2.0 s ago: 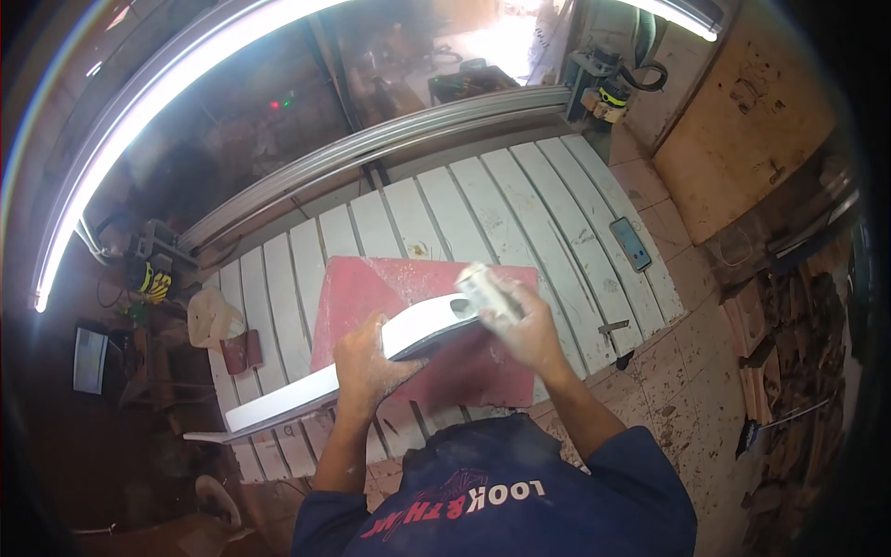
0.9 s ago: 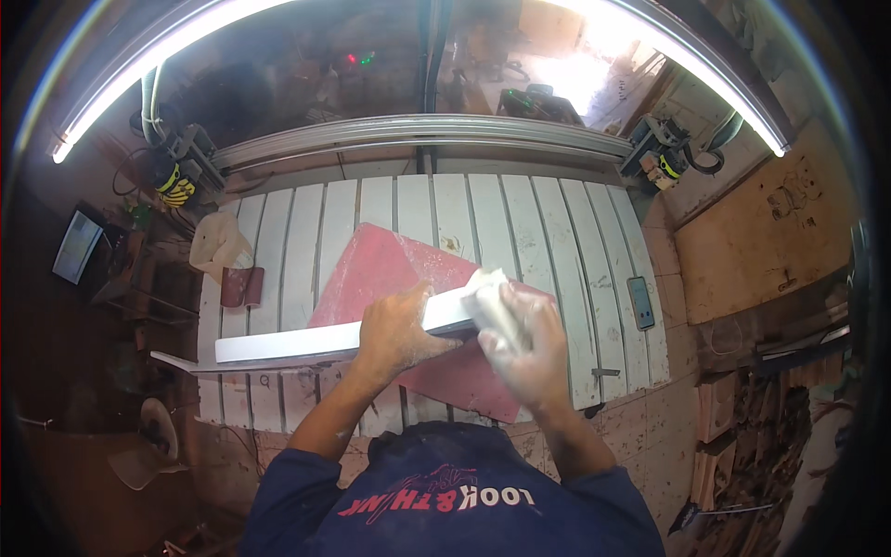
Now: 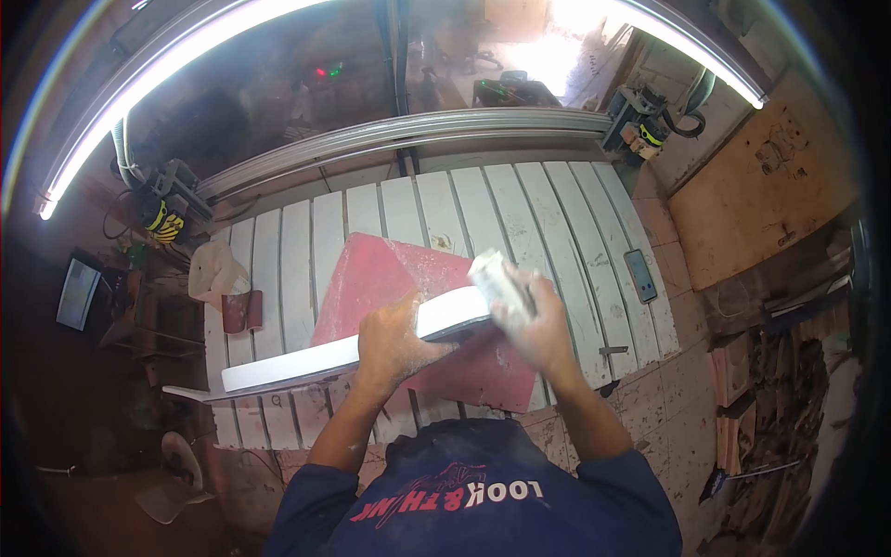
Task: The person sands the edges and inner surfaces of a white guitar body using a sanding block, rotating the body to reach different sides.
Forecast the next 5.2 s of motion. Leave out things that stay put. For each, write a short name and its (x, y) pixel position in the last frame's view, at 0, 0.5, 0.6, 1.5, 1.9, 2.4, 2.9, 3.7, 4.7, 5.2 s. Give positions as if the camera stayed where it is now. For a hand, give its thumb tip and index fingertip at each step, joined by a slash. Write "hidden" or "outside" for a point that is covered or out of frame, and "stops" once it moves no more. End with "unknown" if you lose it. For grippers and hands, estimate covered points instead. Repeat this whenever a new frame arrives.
white guitar body: (355, 351) (353, 353) (353, 350) (352, 357) (409, 332) stops
sanding block with sandpaper: (501, 285) (487, 304) (506, 279) (497, 298) (535, 295) (510, 313) (554, 311) (564, 322) (526, 347) (559, 333)
left hand: (450, 342)/(422, 305) (448, 342)/(419, 306) (449, 341)/(420, 307) (450, 346)/(419, 321) (447, 349)/(419, 319) (440, 353)/(412, 325) (449, 347)/(416, 319) (447, 357)/(412, 331) (447, 350)/(416, 322) (451, 352)/(415, 325)
right hand: (490, 304)/(502, 266) (484, 318)/(498, 278) (489, 309)/(503, 272) (491, 322)/(505, 282) (525, 304)/(534, 290) (511, 318)/(524, 295) (535, 320)/(549, 302) (527, 330)/(532, 299) (533, 326)/(516, 329) (574, 326)/(554, 310)

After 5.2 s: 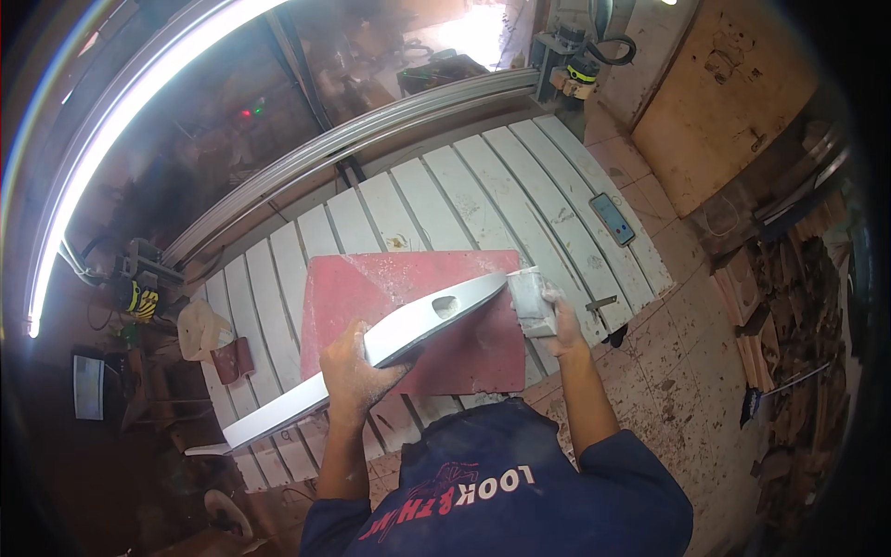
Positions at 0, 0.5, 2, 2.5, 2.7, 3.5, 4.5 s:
white guitar body: (372, 344) (318, 379) (323, 369) (327, 370) (329, 371) (335, 378) (327, 371)
sanding block with sandpaper: (532, 304) (422, 365) (410, 277) (408, 273) (401, 291) (437, 284) (433, 288)
left hand: (416, 353)/(374, 335) (412, 375)/(377, 327) (411, 332)/(378, 300) (416, 335)/(383, 304) (417, 335)/(383, 302) (425, 349)/(390, 322) (414, 338)/(380, 307)
right hand: (544, 293)/(522, 281) (442, 350)/(409, 342) (414, 309)/(396, 277) (413, 303)/(398, 267) (413, 307)/(394, 271) (439, 312)/(431, 272) (434, 307)/(431, 270)

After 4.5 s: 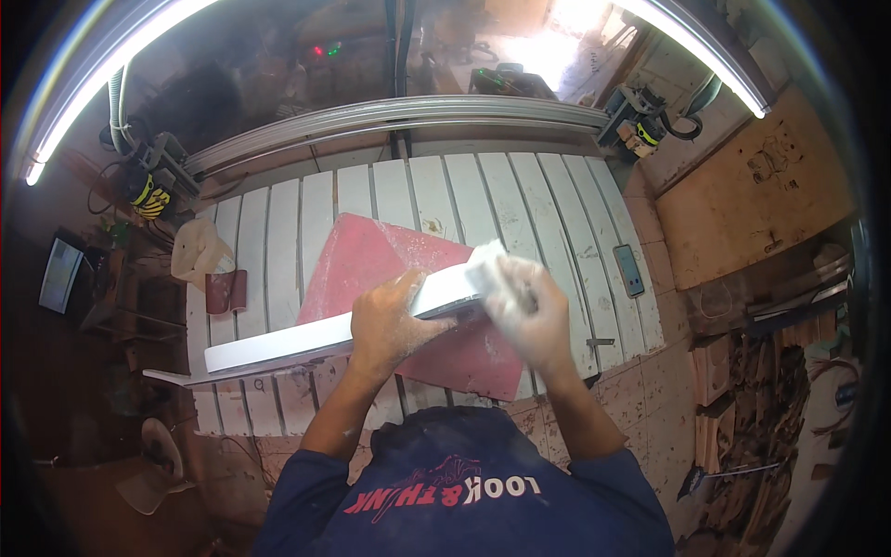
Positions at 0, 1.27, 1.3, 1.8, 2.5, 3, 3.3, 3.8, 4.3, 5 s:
white guitar body: (349, 329) (404, 309) (407, 307) (414, 300) (408, 306) (409, 310) (408, 306) (404, 293) (401, 288) (407, 282)
sanding block with sandpaper: (498, 277) (509, 277) (517, 274) (541, 298) (566, 306) (566, 306) (566, 306) (537, 298) (504, 294) (537, 296)
left hand: (449, 320)/(426, 280) (438, 329)/(419, 288) (439, 327)/(420, 286) (442, 320)/(422, 281) (433, 332)/(417, 287) (431, 337)/(417, 289) (435, 329)/(417, 286) (434, 310)/(412, 271) (438, 300)/(408, 261) (442, 290)/(409, 250)
right hand: (490, 296)/(497, 260) (496, 296)/(506, 268) (508, 284)/(516, 263) (532, 292)/(545, 279) (502, 330)/(512, 296) (516, 317)/(523, 305) (512, 314)/(518, 305) (521, 305)/(544, 299) (488, 302)/(510, 298) (516, 290)/(529, 291)

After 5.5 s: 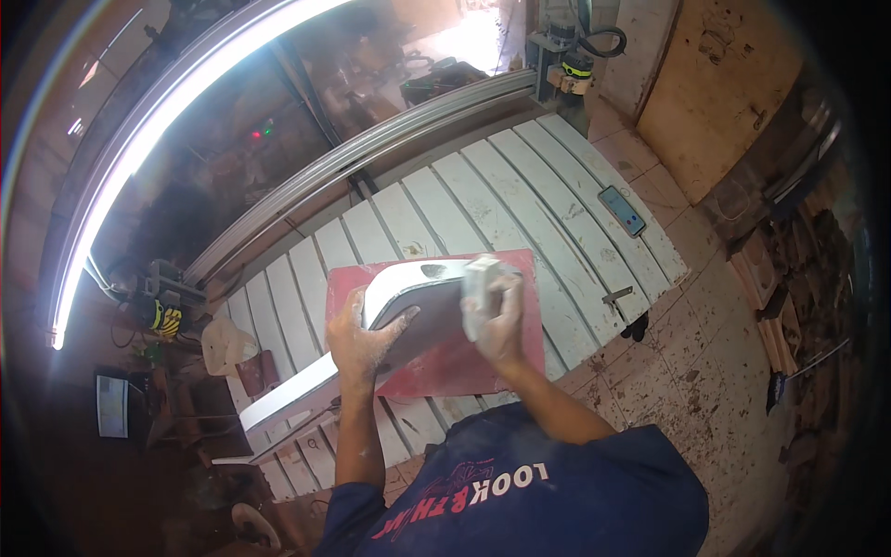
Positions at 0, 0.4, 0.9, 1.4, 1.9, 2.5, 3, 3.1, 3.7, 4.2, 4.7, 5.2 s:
white guitar body: (376, 320) (369, 320) (368, 321) (378, 327) (384, 339) (381, 337) (381, 333) (380, 331) (385, 338) (387, 342) (389, 346) (395, 354)
sanding block with sandpaper: (480, 290) (438, 288) (431, 286) (532, 287) (547, 296) stops
left hand: (408, 312)/(371, 290) (407, 316)/(368, 294) (406, 319)/(367, 296) (412, 328)/(375, 303) (413, 348)/(383, 312) (410, 344)/(380, 310) (413, 333)/(379, 304) (414, 333)/(379, 304) (415, 350)/(383, 312) (418, 346)/(385, 315) (423, 350)/(389, 322) (423, 360)/(391, 329)
right hand: (468, 300)/(490, 284) (439, 301)/(457, 279) (436, 301)/(448, 276) (523, 300)/(526, 277) (507, 309)/(500, 285) (471, 323)/(465, 298) (501, 295)/(507, 273) (509, 288)/(513, 273) (520, 278)/(513, 270) (398, 371)/(406, 300) (484, 304)/(485, 267) (535, 295)/(552, 283)

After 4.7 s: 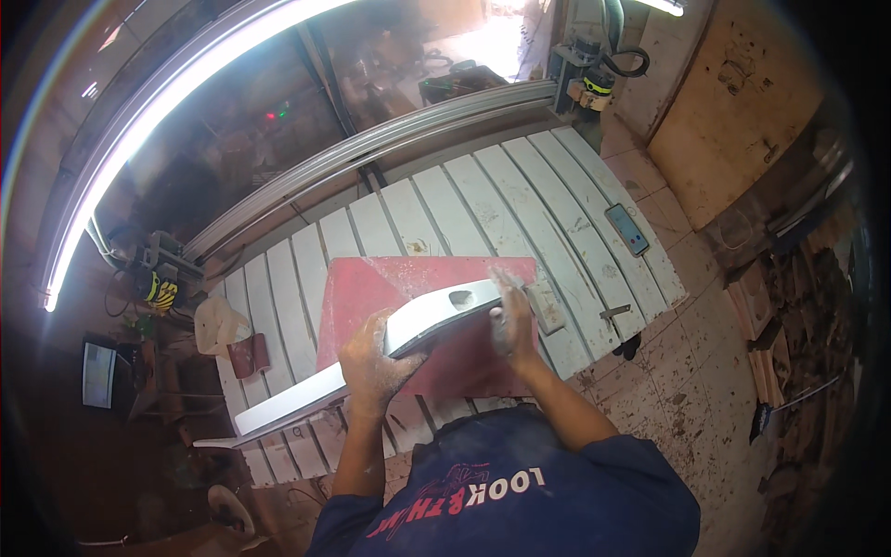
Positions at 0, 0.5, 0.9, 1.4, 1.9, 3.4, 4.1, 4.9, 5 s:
white guitar body: (393, 338) (397, 347) (396, 350) (395, 345) (401, 353) (404, 379) (400, 380) (404, 375) (406, 373)
sanding block with sandpaper: (546, 308) (544, 302) (548, 290) (453, 305) (525, 281) (487, 340) (502, 327) (514, 326) (534, 297)
left hand: (426, 346)/(395, 314) (424, 357)/(396, 322) (431, 359)/(398, 325) (428, 355)/(399, 318) (435, 365)/(408, 326) (460, 410)/(439, 371) stops
right hand: (491, 307)/(495, 270) (538, 305)/(556, 294) (538, 298)/(560, 288) (462, 317)/(468, 277) (521, 288)/(524, 269) (502, 336)/(480, 320) (518, 336)/(496, 313) (517, 333)/(518, 302) (529, 317)/(533, 292)

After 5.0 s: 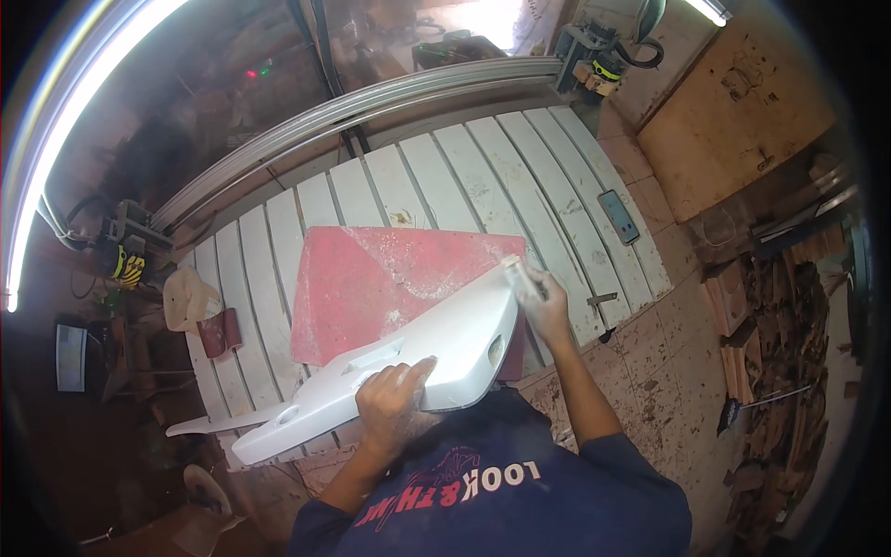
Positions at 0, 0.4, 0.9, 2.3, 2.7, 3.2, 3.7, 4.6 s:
white guitar body: (390, 361) (389, 349) (385, 350) (389, 353) (352, 356) (344, 357) (363, 358) (348, 362)
sanding block with sandpaper: (522, 280) (531, 279) (507, 300) (539, 286) stops
left hand: (452, 398)/(428, 360) (441, 390)/(418, 352) (443, 384)/(414, 345) (420, 368)/(397, 324) (490, 357)/(448, 296) (322, 382)/(267, 363) (388, 380)/(325, 349) (297, 403)/(235, 405)
right hand: (517, 300)/(522, 275) (520, 293)/(528, 272) (509, 307)/(514, 279) (457, 356)/(464, 290) (455, 310)/(469, 269) (454, 318)/(476, 266) (451, 316)/(475, 275) (460, 321)/(480, 272)

